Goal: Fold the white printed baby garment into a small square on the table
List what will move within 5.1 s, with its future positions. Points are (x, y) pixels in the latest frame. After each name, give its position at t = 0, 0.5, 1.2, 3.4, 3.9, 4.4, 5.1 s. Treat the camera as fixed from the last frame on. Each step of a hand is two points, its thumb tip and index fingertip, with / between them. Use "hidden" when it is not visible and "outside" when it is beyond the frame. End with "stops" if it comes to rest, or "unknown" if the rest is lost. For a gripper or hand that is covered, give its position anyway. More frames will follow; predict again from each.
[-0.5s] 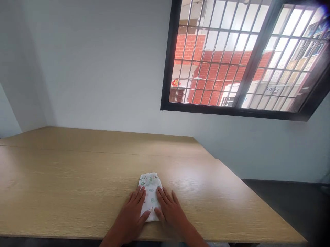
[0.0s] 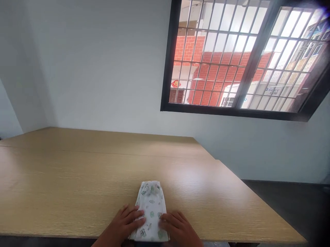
white printed baby pants: (151, 211) (151, 208) (152, 205) hidden (164, 179) (167, 189) (162, 204)
left hand: (133, 244)/(147, 220) (142, 213)/(144, 206) (139, 197)/(143, 190) unknown
right hand: (167, 241)/(157, 225) (163, 204)/(165, 208) (164, 197)/(163, 194) unknown

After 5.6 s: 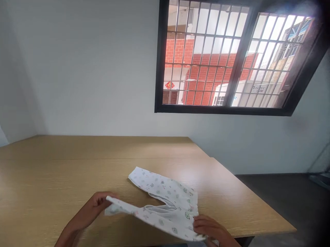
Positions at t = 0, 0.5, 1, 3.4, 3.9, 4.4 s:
white printed baby pants: (164, 206) (163, 185) (150, 192) (150, 212) (148, 208) (148, 208)
left hand: (114, 198)/(118, 201) (140, 165)/(136, 170) (118, 182)/(120, 184) unknown
right hand: (205, 238)/(195, 229) (191, 180)/(190, 179) (179, 179)/(178, 177) (148, 185)/(151, 184) (147, 200)/(144, 190) (153, 221)/(154, 197)

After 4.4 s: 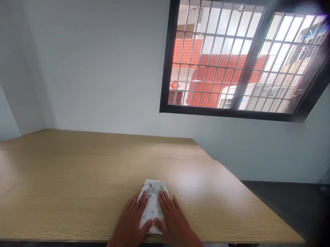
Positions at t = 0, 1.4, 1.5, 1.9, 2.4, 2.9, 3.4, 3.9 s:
white printed baby pants: (153, 205) (153, 205) (154, 205) (154, 215) (155, 207) (155, 209) (153, 207) (156, 213)
left hand: (148, 219)/(149, 198) (162, 242)/(165, 238) (154, 241)/(160, 220) (137, 245)/(151, 222) (145, 199)/(146, 201) (141, 201)/(142, 192) (147, 217)/(151, 198) (145, 217)/(148, 192)
right hand: (156, 220)/(158, 197) (157, 170)/(155, 172) (158, 182)/(156, 183) (168, 241)/(159, 229) (167, 200)/(165, 197) (168, 194)/(167, 192) (159, 206)/(161, 189) (164, 194)/(160, 198)

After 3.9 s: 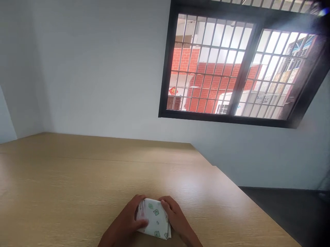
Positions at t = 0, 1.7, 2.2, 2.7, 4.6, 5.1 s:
white printed baby pants: (154, 218) hidden hidden (160, 217) (152, 195) (150, 193)

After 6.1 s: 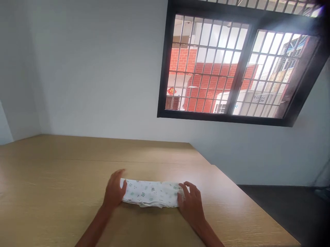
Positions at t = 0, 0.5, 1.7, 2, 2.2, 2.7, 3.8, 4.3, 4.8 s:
white printed baby pants: (151, 193) (150, 191) (155, 222) (156, 217) (157, 215) (153, 212) (153, 212) (153, 223) (156, 215)
left hand: (125, 179)/(126, 169) (149, 200)/(150, 187) unknown
right hand: (179, 191)/(177, 184) (152, 189)/(154, 181) (167, 215)/(164, 202) (156, 190)/(155, 191) (156, 190)/(156, 189) (161, 232)/(158, 208) (158, 207)/(159, 192) (168, 244)/(163, 242) (168, 206)/(170, 213)

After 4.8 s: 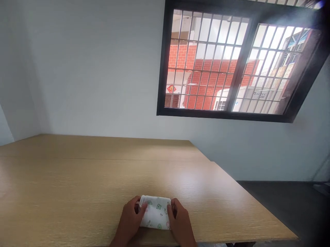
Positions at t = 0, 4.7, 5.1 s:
white printed baby pants: (155, 213) (159, 173) (154, 178)
left hand: (147, 201)/(145, 203) (147, 150)/(146, 146) (140, 192)/(140, 184)
right hand: (168, 204)/(169, 211) (174, 159)/(173, 155) (166, 180)/(164, 173)

